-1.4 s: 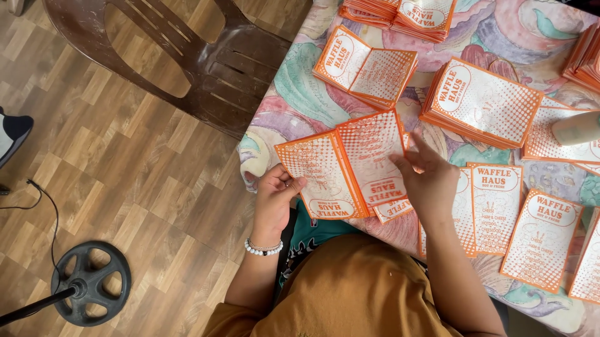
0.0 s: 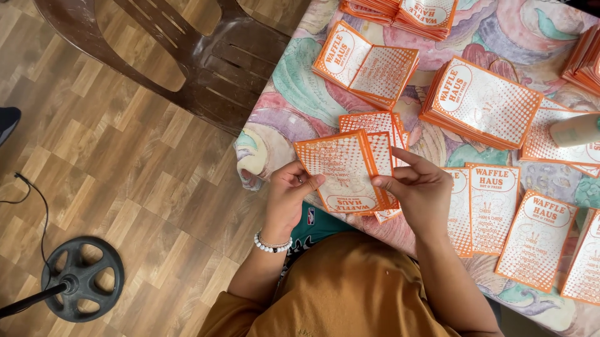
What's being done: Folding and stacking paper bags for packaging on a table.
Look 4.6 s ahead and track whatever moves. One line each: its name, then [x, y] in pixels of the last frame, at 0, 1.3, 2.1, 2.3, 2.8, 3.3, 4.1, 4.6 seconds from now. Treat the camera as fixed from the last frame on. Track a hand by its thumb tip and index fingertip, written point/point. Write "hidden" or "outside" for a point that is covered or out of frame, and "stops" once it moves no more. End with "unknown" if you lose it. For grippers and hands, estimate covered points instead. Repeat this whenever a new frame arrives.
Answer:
stack of orange-and-white Waffle Haus paper bags: [377, 129] [377, 129] [377, 129] [377, 129] [373, 175] [395, 167] stops
orange-and-white Waffle Haus paper bag: [336, 173] [331, 174] [329, 172] [321, 173] [360, 172] hidden hidden hidden
orange-and-white Waffle Haus paper bag: [379, 159] [381, 143] hidden hidden hidden hidden hidden hidden
orange-and-white Waffle Haus paper bag: hidden [364, 171] [372, 162] [379, 162] hidden hidden hidden hidden
left hand: [327, 177]/[319, 169] [319, 173]/[314, 166] [319, 172]/[318, 166] [309, 171]/[306, 168] [354, 164]/[331, 135] [356, 160]/[325, 112] [371, 175]/[360, 141] [369, 169]/[358, 147]
right hand: [370, 182]/[392, 150] [370, 179]/[384, 148] [382, 163]/[399, 133] [403, 151]/[435, 125] [365, 160]/[414, 116] [388, 152]/[448, 100] [393, 167]/[402, 140] [391, 167]/[401, 138]

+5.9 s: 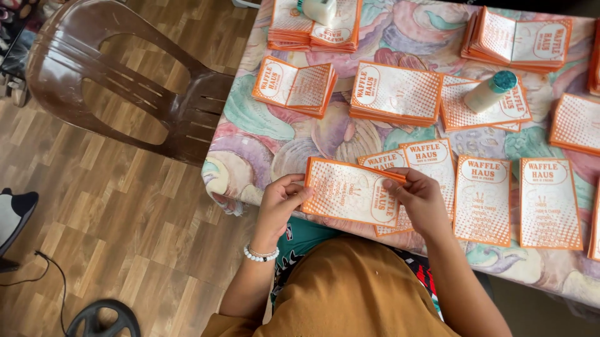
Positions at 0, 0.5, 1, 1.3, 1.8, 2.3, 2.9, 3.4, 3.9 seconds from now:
stack of orange-and-white Waffle Haus paper bags: [352, 192] [394, 115] [409, 81] [406, 77] [406, 77] [423, 58] [412, 68] [415, 60] [424, 72]
left hand: [312, 189]/[308, 176] [347, 108]/[339, 97] [365, 75]/[359, 71] [366, 73]/[358, 68] [367, 76]/[360, 73] [367, 63]/[367, 58] [354, 58]/[367, 60] [360, 56]/[370, 51] [354, 63]/[365, 57]
right hand: [386, 184]/[386, 175] [439, 113]/[445, 114] [445, 77]/[447, 69] [439, 72]/[443, 63] [438, 74]/[448, 62] [460, 65]/[468, 60] [464, 80]/[450, 82] [474, 82]/[459, 79] [496, 99]/[481, 86]

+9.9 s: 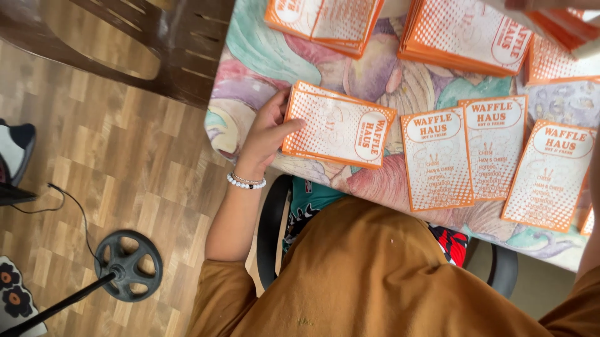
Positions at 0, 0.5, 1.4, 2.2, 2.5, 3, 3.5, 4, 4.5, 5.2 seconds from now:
stack of orange-and-white Waffle Haus paper bags: [338, 124] [357, 106] outside [548, 15] [541, 11] [501, 1] [572, 13] [546, 54] outside [482, 19]
folded bundle of Waffle Haus paper bags: hidden [582, 23] outside outside [520, 154] [333, 148] [345, 150] stops
left hand: [304, 124]/[300, 88] [313, 100]/[309, 55] outside outside outside outside [514, 23]/outside [468, 150]/outside [477, 44]/outside [437, 64]/outside

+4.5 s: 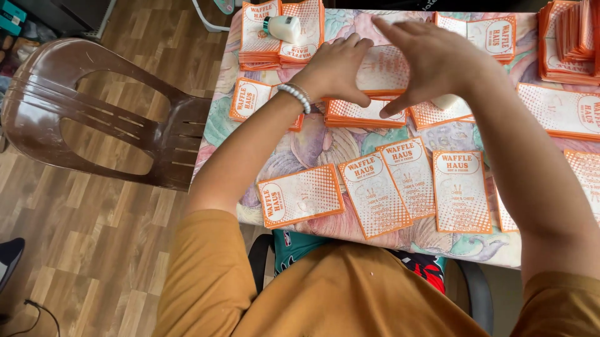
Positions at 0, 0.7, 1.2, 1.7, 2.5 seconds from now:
stack of orange-and-white Waffle Haus paper bags: [377, 70] [368, 91] [369, 96] stops
left hand: [366, 105]/[370, 47] [354, 123]/[369, 60] [342, 126]/[368, 62] [335, 56]/[311, 63] [370, 139]/[368, 68]
right hand: [386, 117]/[377, 16] [384, 123]/[372, 52] [388, 127]/[370, 57] [408, 80]/[439, 66] [368, 134]/[374, 68]

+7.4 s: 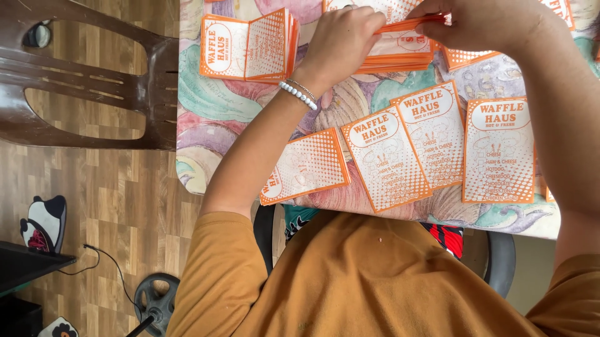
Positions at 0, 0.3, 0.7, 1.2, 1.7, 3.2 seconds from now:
stack of orange-and-white Waffle Haus paper bags: [394, 21] [392, 5] outside [395, 8] [390, 10] [392, 5]
left hand: [375, 33]/[366, 38] [373, 19]/[370, 16] [375, 14]/[372, 7] [392, 31]/[374, 22] [377, 26]/[365, 29] [370, 27]/[375, 23]

